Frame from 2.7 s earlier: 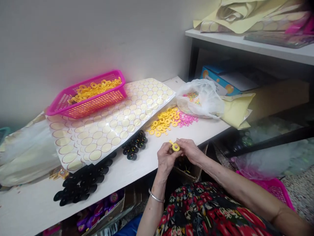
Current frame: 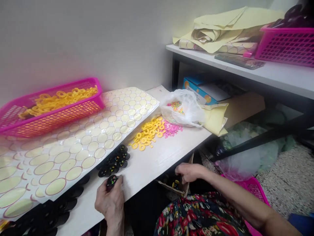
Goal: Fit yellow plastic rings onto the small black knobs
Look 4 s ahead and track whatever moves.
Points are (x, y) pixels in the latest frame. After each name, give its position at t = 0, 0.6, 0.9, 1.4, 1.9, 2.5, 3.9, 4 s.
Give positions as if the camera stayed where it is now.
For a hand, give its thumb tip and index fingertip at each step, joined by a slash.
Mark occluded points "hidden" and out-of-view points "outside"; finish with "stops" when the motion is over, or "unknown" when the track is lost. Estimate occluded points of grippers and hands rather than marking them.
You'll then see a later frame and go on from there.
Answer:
small black knob: (112, 182) (160, 149) stops
left hand: (120, 175)/(112, 176) (164, 150)/(161, 148) (165, 151)/(161, 148) (165, 151)/(161, 148) (165, 151)/(162, 150) (163, 152)/(162, 151) (156, 156)/(157, 147) (155, 152)/(157, 149)
right hand: (185, 184)/(179, 179) (174, 136)/(173, 138) (172, 142)/(172, 144) (173, 140)/(173, 142) (163, 147)/(163, 150) (162, 148)/(163, 152) (162, 152)/(159, 148) (161, 152)/(159, 150)

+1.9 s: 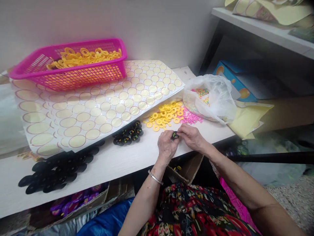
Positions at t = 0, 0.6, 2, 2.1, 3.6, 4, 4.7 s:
left hand: (179, 137)/(176, 135) (176, 138)/(176, 137) (169, 140)/(172, 132) (169, 136)/(172, 133) unknown
right hand: (180, 133)/(178, 136) (178, 134)/(177, 138) (177, 138)/(175, 133) (177, 137)/(175, 135) (177, 129)/(175, 133) (176, 130)/(175, 134) (174, 136)/(176, 135)

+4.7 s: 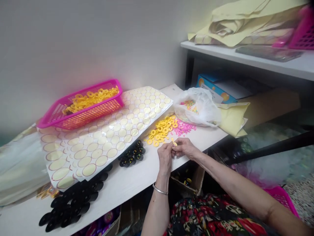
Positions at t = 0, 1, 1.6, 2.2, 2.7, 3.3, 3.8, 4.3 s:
small black knob: (175, 147) (185, 170) hidden hidden hidden hidden hidden hidden
yellow plastic ring: (175, 144) (185, 168) (192, 173) (192, 175) (189, 179) hidden hidden hidden
small black knob: hidden hidden hidden hidden hidden (140, 157) (176, 149) (176, 149)
left hand: (172, 143)/(174, 146) (184, 172)/(190, 163) (197, 175)/(198, 175) (198, 178)/(196, 174) (167, 173)/(168, 163) (144, 155)/(141, 156) (178, 151)/(177, 147) (179, 151)/(177, 146)
right hand: (171, 148)/(174, 146) (185, 158)/(179, 164) (194, 184)/(184, 166) (195, 186)/(182, 166) (186, 185)/(183, 175) (188, 148)/(187, 149) (185, 137)/(184, 139) (184, 137)/(184, 139)

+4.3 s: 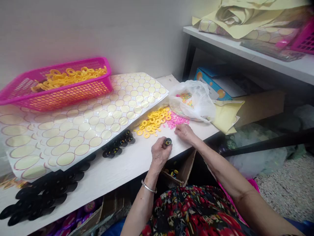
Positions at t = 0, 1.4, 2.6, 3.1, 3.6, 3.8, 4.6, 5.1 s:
yellow plastic ring: hidden hidden (173, 151) (172, 153) (169, 142) stops
left hand: (169, 145)/(168, 140) (171, 145)/(170, 142) (175, 152)/(173, 149) (177, 159)/(175, 155) (164, 146)/(163, 145) (165, 142)/(165, 141) (167, 140)/(169, 141) (169, 138)/(170, 141)
right hand: (177, 131)/(176, 133) (174, 133)/(173, 134) (175, 158)/(173, 148) (172, 162)/(171, 152) (169, 145)/(165, 138) (170, 145)/(164, 138) (172, 138)/(168, 139) (170, 138)/(168, 141)

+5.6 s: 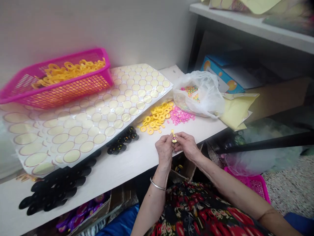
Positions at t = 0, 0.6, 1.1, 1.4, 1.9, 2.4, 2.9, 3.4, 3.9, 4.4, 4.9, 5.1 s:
small black knob: (174, 140) (180, 146) (188, 161) (183, 162) hidden hidden hidden hidden hidden hidden hidden hidden
yellow plastic ring: (174, 140) (180, 143) (188, 156) (184, 159) (191, 169) (184, 164) (180, 168) hidden hidden hidden hidden hidden
small black knob: hidden hidden hidden hidden hidden hidden hidden (138, 135) (167, 136) stops
left hand: (173, 134)/(174, 138) (182, 148)/(181, 143) (194, 162)/(192, 152) (191, 168)/(187, 152) (198, 173)/(200, 168) (192, 172)/(188, 163) (137, 140)/(132, 138) (141, 136)/(138, 136) (170, 139)/(167, 134) stops
right hand: (174, 136)/(173, 138) (179, 149)/(180, 142) (184, 165)/(182, 152) (195, 144)/(181, 153) (192, 178)/(180, 158) (188, 178)/(175, 157) (179, 176)/(175, 165) (188, 137)/(185, 135) (194, 119)/(192, 120) (193, 118)/(189, 118) (189, 126)/(188, 128) (189, 125)/(187, 127)

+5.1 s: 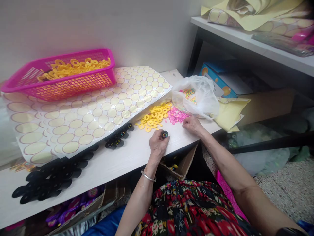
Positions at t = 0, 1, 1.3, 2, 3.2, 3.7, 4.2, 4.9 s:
yellow plastic ring: hidden hidden hidden hidden (164, 115) (163, 138) (168, 151) (165, 134)
left hand: (167, 137)/(165, 132) (167, 137)/(167, 135) (168, 137)/(168, 136) (168, 138)/(166, 134) (167, 139)/(165, 131) (164, 139)/(166, 139) (169, 148)/(166, 142) (161, 135)/(161, 134)
right hand: (185, 125)/(184, 127) (167, 133)/(167, 136) (166, 135)/(165, 137) (159, 118)/(158, 117) (167, 118)/(164, 111) (165, 143)/(165, 131) (169, 155)/(164, 151) (166, 137)/(167, 135)

